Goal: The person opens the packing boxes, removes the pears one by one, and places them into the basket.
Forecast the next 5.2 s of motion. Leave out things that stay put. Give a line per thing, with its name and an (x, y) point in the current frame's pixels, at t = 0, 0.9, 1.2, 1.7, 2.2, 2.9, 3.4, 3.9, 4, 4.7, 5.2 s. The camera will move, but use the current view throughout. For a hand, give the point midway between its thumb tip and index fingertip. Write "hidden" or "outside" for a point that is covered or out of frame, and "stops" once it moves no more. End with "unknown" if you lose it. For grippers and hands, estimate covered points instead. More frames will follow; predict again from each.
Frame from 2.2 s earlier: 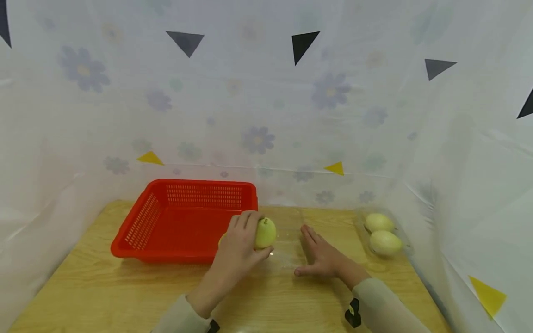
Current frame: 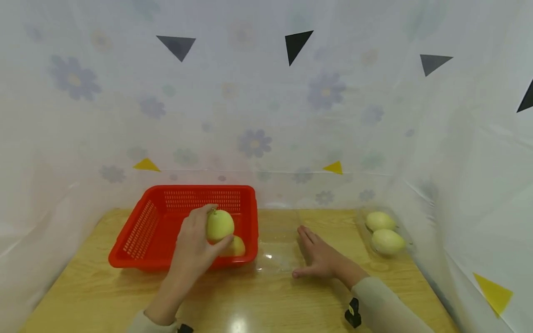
yellow pear: (220, 226) (206, 234) (206, 236) (207, 240) (207, 245) stops
left hand: (227, 223) (213, 231) (212, 233) (212, 237) (212, 241) (211, 241) (232, 231) (317, 259) (329, 258) (384, 253) (394, 259)
right hand: (299, 250) (299, 250) (298, 249) (298, 249) (298, 248) (298, 247) (299, 242) (344, 236) (355, 235) (397, 223) (397, 226)

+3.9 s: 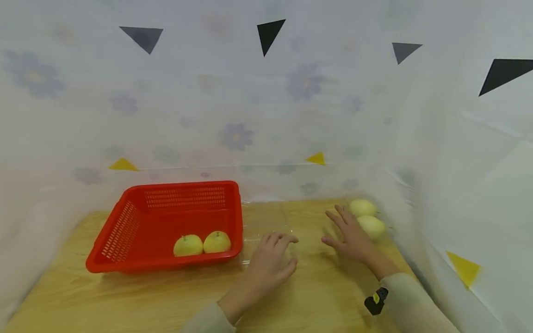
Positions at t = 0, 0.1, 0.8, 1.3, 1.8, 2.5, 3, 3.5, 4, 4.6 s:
yellow pear: (361, 208) (361, 208) (361, 208) (361, 208) (352, 213) (336, 224) (331, 235) (325, 238) (319, 233) (313, 240)
yellow pear: (371, 226) (371, 226) (371, 226) (367, 221) (359, 227) (348, 240) (350, 257) (347, 253) (336, 243) (338, 243)
clear plastic clamshell box: (366, 216) (366, 216) (366, 216) (364, 216) (354, 220) (341, 232) (341, 247) (336, 249) (326, 242) (325, 242)
left hand: (300, 250) (312, 249) (365, 239) (375, 245) (368, 252) (361, 266) (340, 250) (338, 252) (339, 251) (339, 267)
right hand: (327, 226) (338, 225) (377, 210) (377, 213) (369, 217) (355, 228) (352, 239) (345, 235) (332, 230) (335, 229)

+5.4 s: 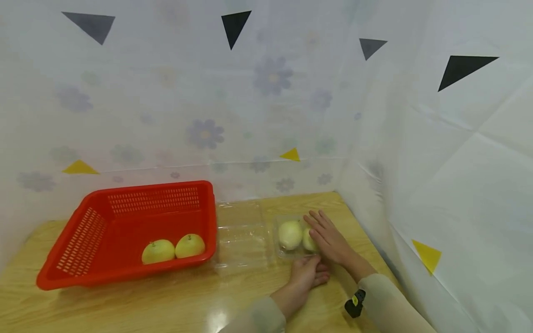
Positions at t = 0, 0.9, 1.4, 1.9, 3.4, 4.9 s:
right hand: (310, 223) (328, 216) (331, 232) (331, 234) (329, 232) (298, 245)

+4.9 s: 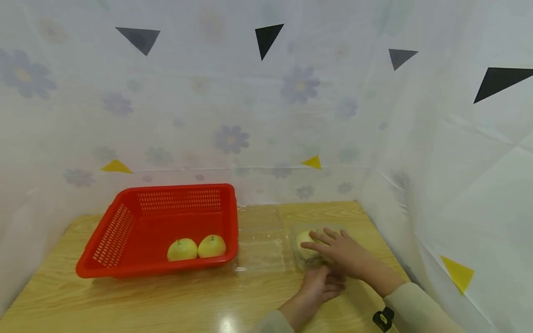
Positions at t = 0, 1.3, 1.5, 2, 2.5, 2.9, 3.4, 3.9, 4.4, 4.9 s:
right hand: (318, 253) (344, 207) (348, 204) (347, 209) (346, 209) (344, 208) (338, 209) (334, 215) (334, 215) (336, 235)

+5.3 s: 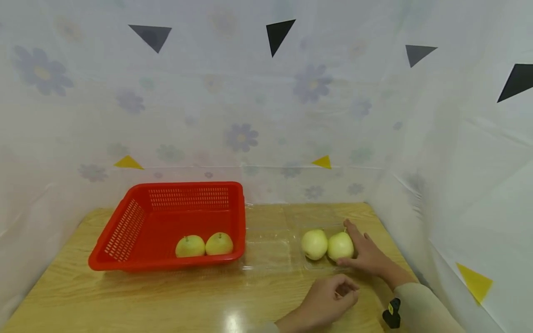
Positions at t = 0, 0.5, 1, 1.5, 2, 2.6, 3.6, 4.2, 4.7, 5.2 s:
yellow pear: (314, 244) (319, 242) (320, 242) (320, 243) (321, 243) (322, 240) (301, 223) (261, 209) (232, 208) (222, 210)
left hand: (360, 291) (325, 241) (324, 243) (322, 246) (323, 246) (326, 238) (307, 222) (267, 207) (238, 206) (226, 209)

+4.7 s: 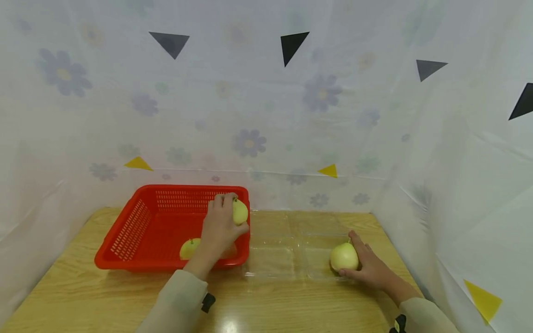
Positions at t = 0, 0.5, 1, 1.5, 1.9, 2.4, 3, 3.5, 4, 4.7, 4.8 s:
yellow pear: (238, 213) (227, 214) (227, 219) (228, 224) (229, 223) (224, 226) stops
left hand: (243, 211) (231, 213) (232, 216) (234, 222) (235, 220) (261, 209) (311, 227) (326, 240) (336, 246) (349, 248) (350, 250)

